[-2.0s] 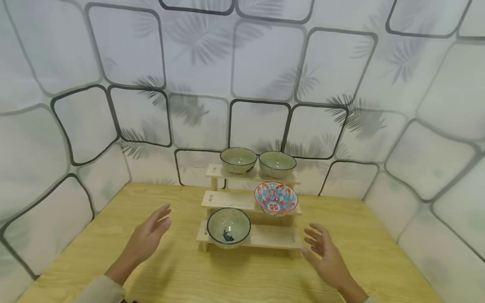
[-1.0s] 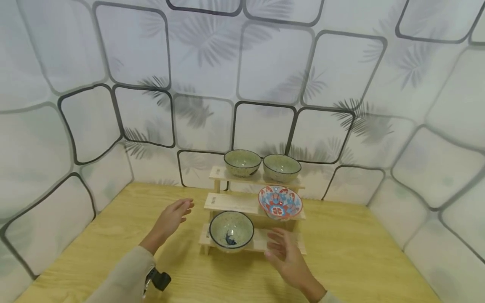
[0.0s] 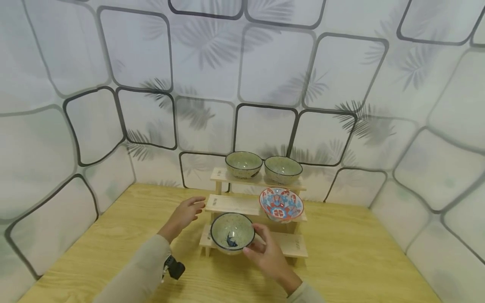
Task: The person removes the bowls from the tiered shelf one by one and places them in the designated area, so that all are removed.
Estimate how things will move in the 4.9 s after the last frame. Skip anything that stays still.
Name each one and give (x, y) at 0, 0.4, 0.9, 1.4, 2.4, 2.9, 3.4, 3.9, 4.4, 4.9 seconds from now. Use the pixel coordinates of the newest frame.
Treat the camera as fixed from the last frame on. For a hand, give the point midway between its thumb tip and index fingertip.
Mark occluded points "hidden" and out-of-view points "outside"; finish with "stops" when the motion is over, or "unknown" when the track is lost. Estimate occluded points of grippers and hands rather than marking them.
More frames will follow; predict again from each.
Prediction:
green ceramic bowl with dark rim: (232, 232) (232, 232) (232, 233) (232, 236) (220, 254) (215, 266) (212, 272) stops
right hand: (247, 237) (246, 244) (246, 248) (246, 250) (238, 268) (235, 277) (233, 284) (233, 284) (232, 281) (237, 260)

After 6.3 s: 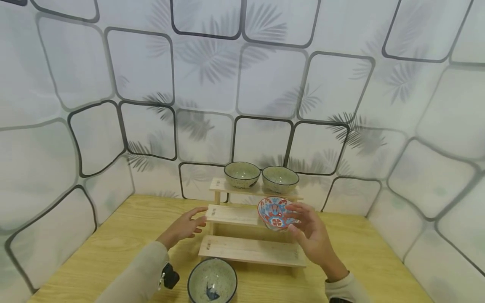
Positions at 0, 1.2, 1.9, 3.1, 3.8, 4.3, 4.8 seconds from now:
red and blue patterned bowl: (277, 214) (277, 214) (279, 214) (279, 216) (278, 226) (274, 236) (271, 250)
right hand: (291, 215) (296, 218) (288, 228) (290, 230) (290, 240) (289, 250) (287, 262)

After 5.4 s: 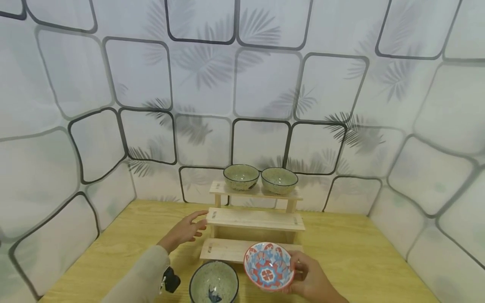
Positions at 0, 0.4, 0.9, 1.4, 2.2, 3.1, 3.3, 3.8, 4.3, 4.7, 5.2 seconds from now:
red and blue patterned bowl: (269, 267) (268, 276) (264, 279) (263, 283) stops
right hand: (286, 279) (287, 287) (284, 290) (283, 294) (284, 296) (282, 292) (282, 295) (289, 257) (296, 222) (297, 205) (295, 188)

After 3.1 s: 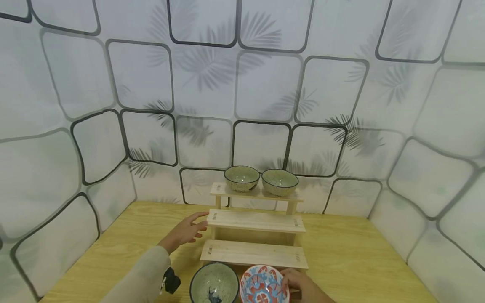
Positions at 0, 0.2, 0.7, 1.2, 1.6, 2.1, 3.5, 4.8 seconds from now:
green ceramic bowl with dark rim: (280, 183) (280, 183) (280, 183) (280, 183) (280, 183) (280, 183) (281, 185) (296, 214)
right hand: (282, 294) (283, 297) (289, 259) (297, 224) (297, 206) (295, 190) (288, 192) (308, 230)

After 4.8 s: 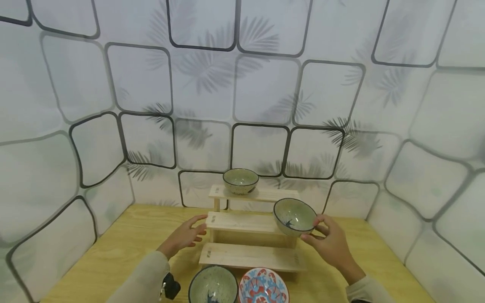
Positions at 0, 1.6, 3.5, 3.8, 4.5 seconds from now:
green ceramic bowl with dark rim: (295, 216) hidden hidden hidden (307, 288)

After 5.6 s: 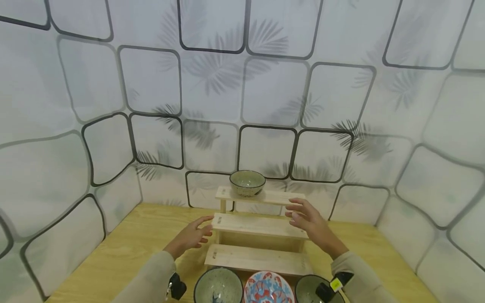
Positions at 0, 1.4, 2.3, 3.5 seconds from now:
green ceramic bowl with dark rim: (247, 183) (248, 183) (262, 191) (311, 227)
right hand: (290, 206) (253, 190) (269, 199) (321, 239)

